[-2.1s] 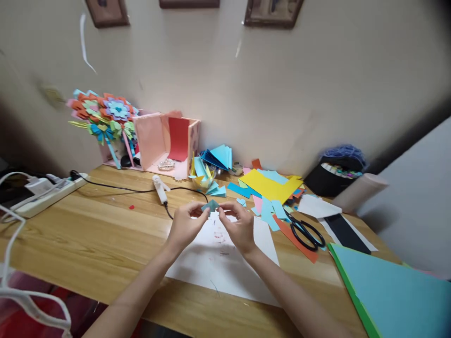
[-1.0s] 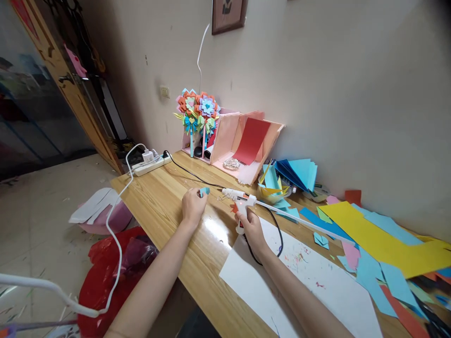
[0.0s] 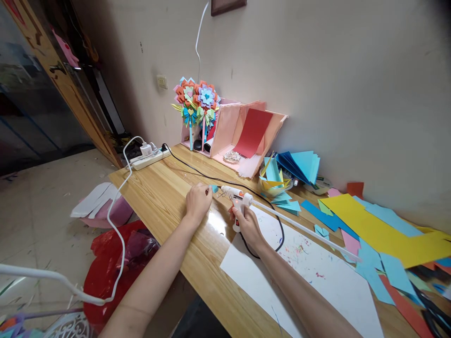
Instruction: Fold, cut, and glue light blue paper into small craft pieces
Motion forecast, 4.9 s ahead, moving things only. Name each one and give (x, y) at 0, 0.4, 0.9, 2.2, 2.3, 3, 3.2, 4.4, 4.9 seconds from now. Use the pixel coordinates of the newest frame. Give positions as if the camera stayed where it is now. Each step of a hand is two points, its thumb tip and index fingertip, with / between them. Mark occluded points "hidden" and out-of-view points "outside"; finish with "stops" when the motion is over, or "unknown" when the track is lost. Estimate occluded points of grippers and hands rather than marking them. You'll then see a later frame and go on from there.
white hot glue gun: (239, 198) (239, 198) (239, 198) (232, 177) (233, 180) stops
small folded light blue paper heart: (214, 189) (213, 188) (213, 188) (221, 188) (226, 191) (245, 210) (245, 211) (246, 208) (243, 199)
left hand: (211, 187)/(210, 195) (210, 187)/(209, 194) (211, 187)/(210, 194) (220, 186)/(217, 196) (224, 189)/(222, 198) (245, 209)/(242, 213) (245, 210)/(243, 214) (253, 216)/(250, 214) (242, 202)/(239, 207)
right hand: (234, 207)/(229, 214) (235, 207)/(232, 219) (234, 207)/(234, 220) (229, 185)/(229, 184) (237, 191)/(235, 191) (250, 213)/(249, 211) (250, 214)/(250, 213) (255, 209)/(252, 212) (250, 211)/(248, 213)

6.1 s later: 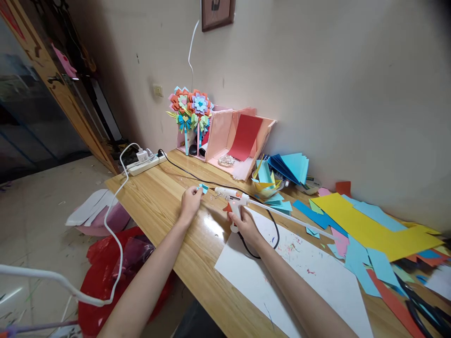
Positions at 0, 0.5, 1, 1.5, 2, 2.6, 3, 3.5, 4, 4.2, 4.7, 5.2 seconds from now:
white hot glue gun: (235, 199) (233, 199) (234, 199) (234, 199) (235, 199) (237, 197) (228, 183) (230, 186) stops
small folded light blue paper heart: (204, 188) (206, 192) (208, 192) (209, 193) (208, 192) (207, 189) (226, 198) (234, 215) stops
left hand: (202, 188)/(201, 196) (205, 192)/(203, 200) (207, 193)/(204, 201) (208, 193)/(205, 201) (207, 192)/(204, 200) (206, 189)/(204, 198) (224, 198)/(216, 207) (233, 213)/(226, 222) stops
right hand: (229, 212)/(229, 217) (229, 212)/(226, 214) (229, 212)/(228, 214) (230, 211)/(228, 213) (230, 211)/(228, 212) (231, 204)/(228, 204) (223, 189)/(222, 190) (239, 212)/(234, 217) (237, 214)/(236, 218) stops

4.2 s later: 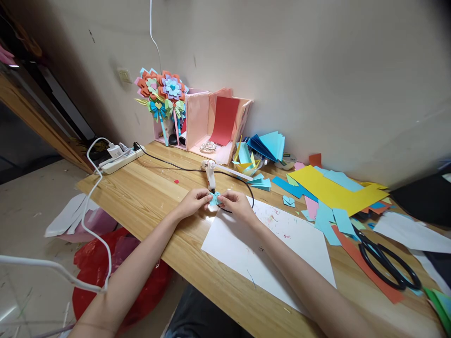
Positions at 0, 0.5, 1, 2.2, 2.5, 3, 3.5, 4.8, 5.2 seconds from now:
small folded light blue paper heart: (215, 198) (215, 198) (215, 198) (217, 197) (215, 193) (213, 187) (215, 192) (220, 195) (271, 191)
left hand: (214, 196)/(208, 206) (215, 196)/(209, 205) (215, 195)/(210, 204) (215, 195)/(210, 204) (212, 191)/(208, 201) (210, 189)/(211, 194) (212, 194)/(216, 196) stops
right hand: (218, 197)/(218, 202) (218, 197)/(218, 202) (218, 199)/(218, 203) (218, 200)/(217, 202) (221, 195)/(217, 200) (236, 184)/(233, 196) (229, 192)/(226, 187) (224, 199)/(224, 200) (266, 195)/(267, 197)

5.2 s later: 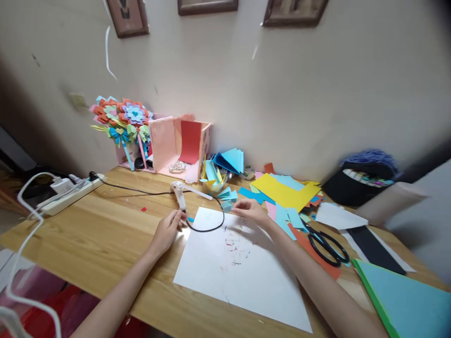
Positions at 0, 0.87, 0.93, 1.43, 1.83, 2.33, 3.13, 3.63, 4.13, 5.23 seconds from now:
small folded light blue paper heart: (233, 206) (255, 206) stops
light blue paper square: (230, 196) (230, 196) (230, 196) (230, 196) (230, 196) (228, 192) (247, 238) (252, 235) (254, 239) (254, 242)
left hand: (182, 212)/(187, 219) (236, 213)/(237, 221) (235, 214)/(237, 221) (236, 216)/(236, 217) (226, 208)/(226, 214) (224, 206)/(227, 215) (254, 236)/(251, 235) (257, 239)/(259, 235) (264, 244)/(259, 241) (263, 245)/(257, 247)
right hand: (232, 209)/(234, 211) (254, 209)/(253, 211) (257, 206)/(254, 207) (247, 205)/(237, 208) (242, 207)/(239, 209) (233, 187)/(229, 191) (264, 242)/(255, 234) (261, 241)/(263, 248) (263, 239)/(271, 253) (265, 240)/(268, 232)

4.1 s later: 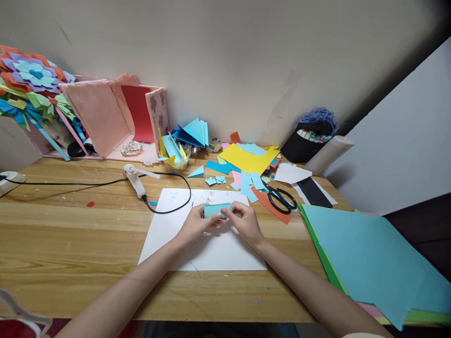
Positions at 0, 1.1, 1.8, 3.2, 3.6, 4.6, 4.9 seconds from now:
light blue paper square: (217, 210) (217, 214) (219, 223) (217, 213) (216, 209) (221, 210) (216, 207)
left hand: (224, 214)/(222, 211) (223, 215)/(220, 217) (220, 221)/(217, 232) (218, 211)/(215, 224) (226, 215)/(220, 216) (220, 215)/(216, 219) (217, 215)/(213, 219)
right hand: (225, 208)/(232, 219) (225, 209)/(229, 201) (223, 216)/(222, 211) (223, 210)/(223, 218) (224, 210)/(227, 216) (220, 218)/(219, 218) (228, 213)/(230, 216)

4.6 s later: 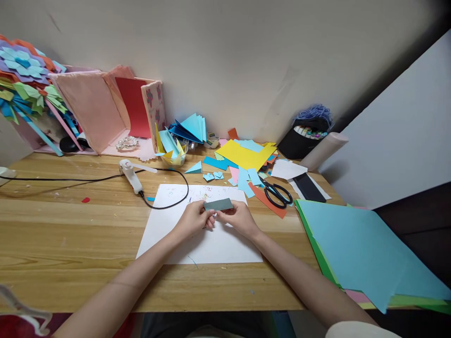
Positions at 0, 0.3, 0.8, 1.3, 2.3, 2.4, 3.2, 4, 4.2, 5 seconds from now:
light blue paper square: (218, 205) (214, 202) (215, 203) (212, 201) (207, 202) (208, 204) (217, 203) (217, 208) (217, 208) (220, 210)
left hand: (217, 210)/(214, 214) (214, 210)/(210, 214) (215, 209)/(210, 215) (211, 194)/(208, 201) (213, 202)/(211, 201) (214, 204)/(213, 201) (217, 202)/(220, 205) (219, 205)/(219, 211) (219, 205)/(221, 215) (216, 210)/(211, 220)
right hand: (218, 212)/(217, 212) (225, 208)/(227, 211) (230, 200)/(226, 202) (223, 212)/(219, 209) (221, 216)/(216, 194) (223, 217)/(213, 200) (225, 203)/(227, 211) stops

